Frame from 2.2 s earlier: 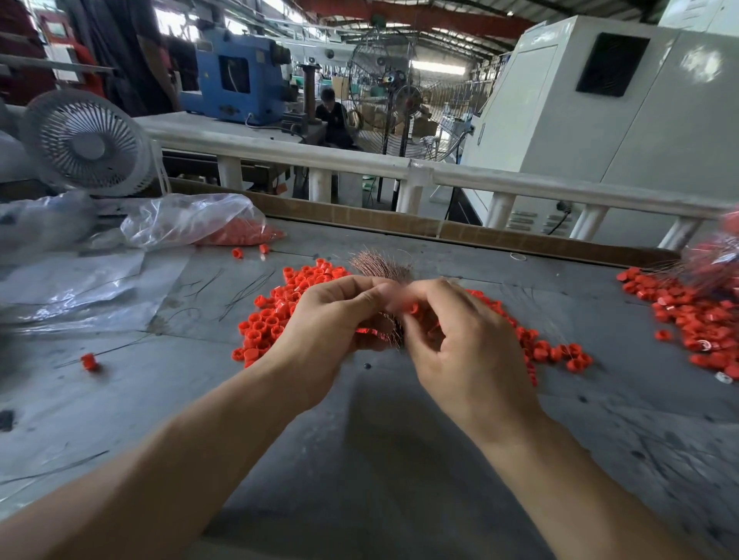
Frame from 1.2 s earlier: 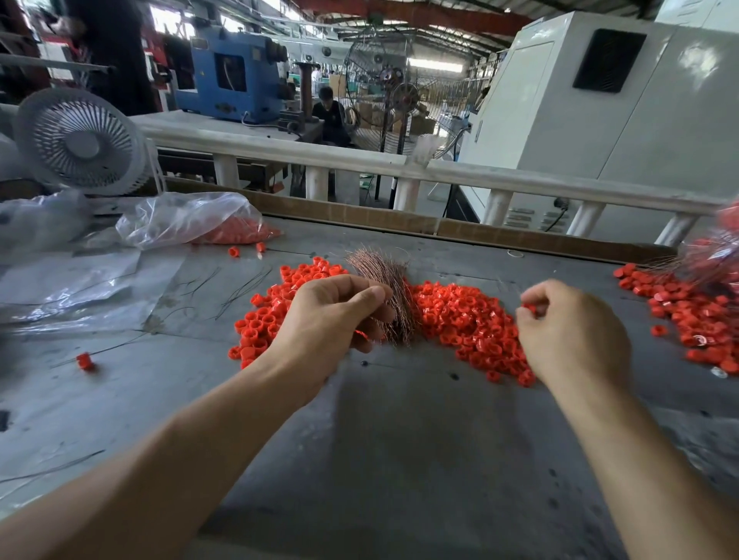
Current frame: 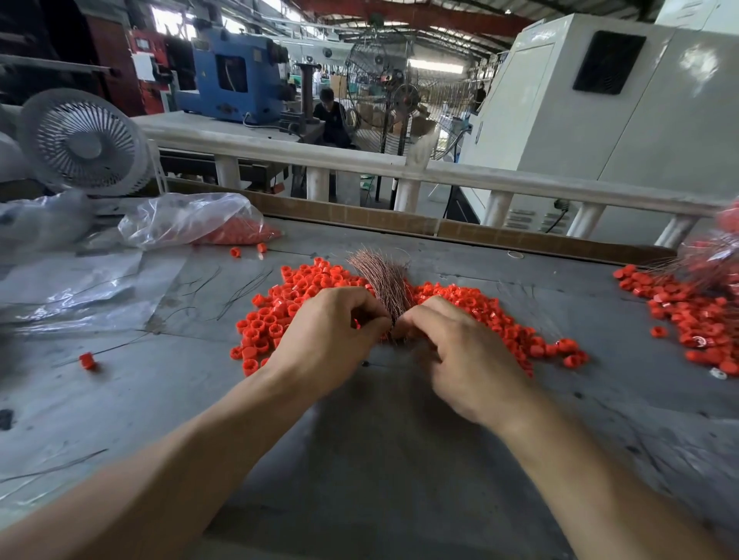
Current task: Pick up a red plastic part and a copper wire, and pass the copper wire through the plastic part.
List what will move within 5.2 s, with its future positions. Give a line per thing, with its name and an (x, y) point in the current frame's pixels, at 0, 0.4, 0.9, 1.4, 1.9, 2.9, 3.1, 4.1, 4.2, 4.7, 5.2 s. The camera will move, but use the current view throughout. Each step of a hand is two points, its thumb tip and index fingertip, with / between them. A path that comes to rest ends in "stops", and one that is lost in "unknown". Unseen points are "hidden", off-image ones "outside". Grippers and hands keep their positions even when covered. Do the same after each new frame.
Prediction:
thin copper wire: hidden (392, 328) (418, 303) (419, 306) (414, 314) (405, 317) (420, 316) (447, 399) stops
left hand: (385, 321)/(388, 325) (390, 311)/(377, 334) (395, 298)/(378, 332) (399, 318)/(398, 336) (406, 308)/(411, 305) (385, 297)/(385, 299) (349, 287)/(351, 290) (341, 310)/(339, 314) (338, 302)/(338, 307) (377, 313)/(383, 293) (387, 318)/(399, 295)
right hand: (421, 351)/(394, 329) (399, 337)/(392, 331) (433, 292)/(413, 282) (435, 295)/(426, 283) (418, 320)/(407, 322) (414, 315)/(412, 328) (425, 312)/(421, 323) (413, 322)/(411, 335) (412, 321)/(410, 334) (418, 309)/(414, 316) (415, 313)/(411, 319)

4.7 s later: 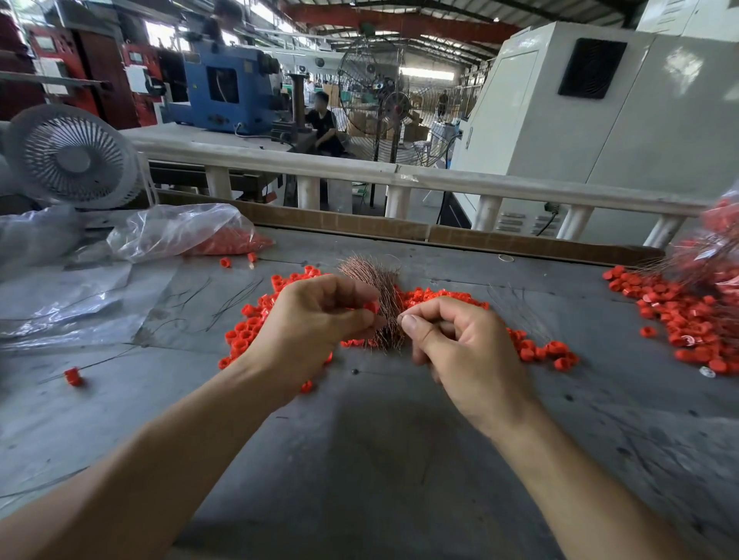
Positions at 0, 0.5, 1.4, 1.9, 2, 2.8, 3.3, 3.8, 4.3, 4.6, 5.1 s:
red plastic cap: (372, 307) (380, 311) (385, 317) (391, 317) (389, 318) (391, 316) (394, 315) (397, 314) (394, 313) (395, 312) (390, 303)
thin copper wire: (433, 404) (431, 404) (399, 326) (400, 327) (399, 327) (400, 326) (403, 325) (406, 321) (406, 318) (406, 318) (404, 329)
left hand: (366, 320)/(371, 300) (375, 325)/(387, 302) (393, 333)/(384, 313) (383, 329)/(395, 309) (382, 330)/(392, 309) (387, 331)/(389, 312) (384, 322)/(393, 311) (381, 315)/(394, 309) (382, 318)/(391, 309) (381, 318)/(396, 307) (381, 308)/(393, 301)
right hand: (406, 315)/(401, 322) (402, 319)/(398, 325) (399, 324)/(395, 336) (401, 323)/(399, 339) (401, 324)/(399, 340) (401, 323)/(399, 341) (404, 323)/(403, 341) (406, 318)/(404, 329) (407, 320)/(402, 326) (406, 319)/(402, 324) (417, 321)/(395, 314)

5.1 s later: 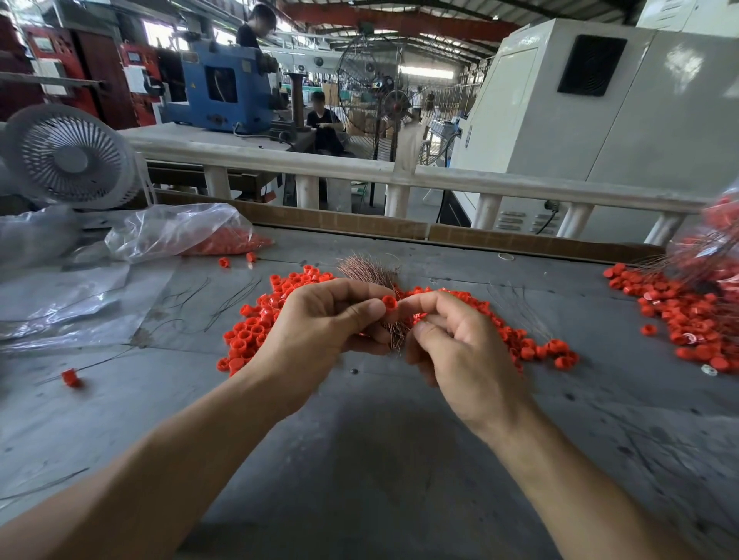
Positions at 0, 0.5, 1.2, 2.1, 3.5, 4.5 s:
thin copper wire: (403, 329) (398, 334) (397, 355) (398, 369) (395, 386) (393, 399)
small red plastic insert: hidden hidden (477, 334) hidden (401, 308) (398, 310)
right hand: (417, 320)/(395, 313) (405, 331)/(388, 328) (479, 329)/(473, 338) (435, 316)/(438, 320) (406, 314)/(401, 310) (404, 317)/(397, 308)

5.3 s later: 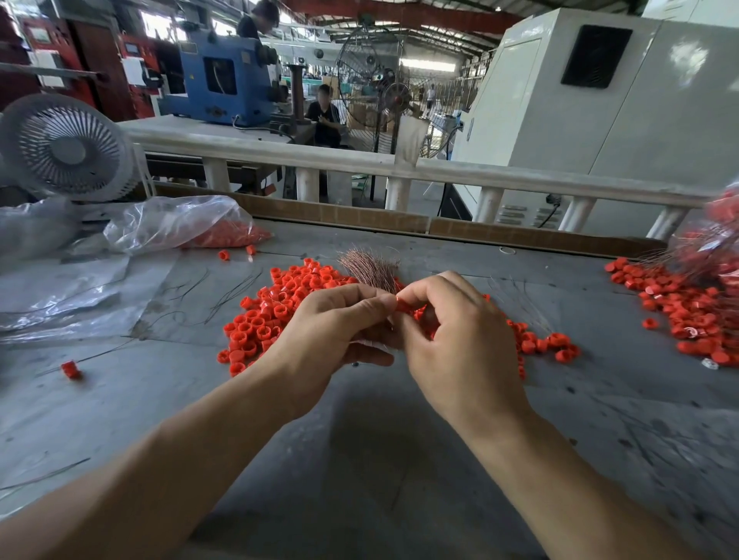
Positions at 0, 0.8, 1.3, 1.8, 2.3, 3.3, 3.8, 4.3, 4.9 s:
red plastic cap: (403, 306) (398, 311) (390, 305) (386, 314) (397, 310) (542, 312) hidden hidden hidden
thin copper wire: (404, 398) (397, 337) (402, 290) (408, 239) (309, 246) (508, 289) hidden hidden hidden
small red plastic insert: (404, 306) (399, 311) (391, 305) (387, 314) (398, 310) hidden hidden hidden hidden
left hand: (388, 303)/(397, 317) (376, 296)/(391, 322) (381, 287)/(399, 327) (373, 293)/(406, 300) (372, 289)/(379, 293) (355, 283)/(370, 304) (356, 286)/(365, 305) (355, 302)/(363, 304) (362, 316)/(365, 313)
right hand: (396, 309)/(402, 305) (401, 314)/(405, 317) (389, 308)/(389, 307) (374, 320)/(384, 302) (388, 315)/(382, 298) (530, 316)/(526, 303) (535, 324)/(532, 314) (461, 325)/(464, 321) (400, 342)/(397, 320)

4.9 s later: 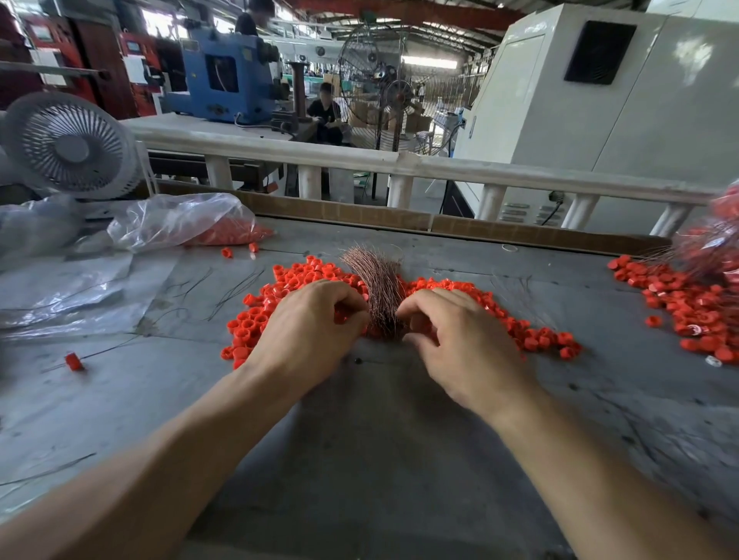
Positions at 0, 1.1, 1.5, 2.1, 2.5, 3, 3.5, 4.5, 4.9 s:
thin copper wire: hidden hidden (392, 324) (397, 334) (411, 318) (445, 321) (430, 342) (401, 305) (406, 303)
left hand: (364, 313)/(368, 310) (361, 324)/(356, 320) (359, 297)/(355, 309) (400, 291)/(394, 292) (374, 276)/(376, 285) (339, 304)/(348, 303) (352, 313)/(356, 302) (380, 297)/(386, 292) (385, 305)/(390, 288)
right hand: (403, 339)/(399, 317) (393, 327)/(393, 323) (394, 325)/(396, 320) (387, 316)/(385, 319) (419, 287)/(407, 290) (456, 283)/(438, 287) (434, 293)/(420, 296) (404, 304)/(399, 303) (409, 301)/(402, 304)

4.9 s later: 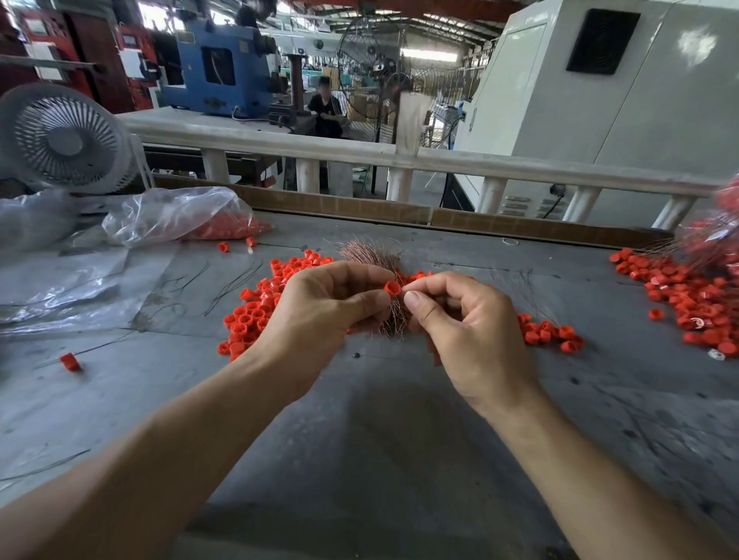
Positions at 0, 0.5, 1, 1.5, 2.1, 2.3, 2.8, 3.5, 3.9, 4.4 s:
right hand: (408, 295)/(401, 298) (409, 295)/(403, 298) (401, 301)/(399, 308) (405, 299)/(402, 308) (402, 303)/(401, 312) (401, 304)/(402, 316) (401, 305)/(400, 318) (400, 305)/(395, 310) (406, 302)/(402, 307) (411, 300)/(405, 303)

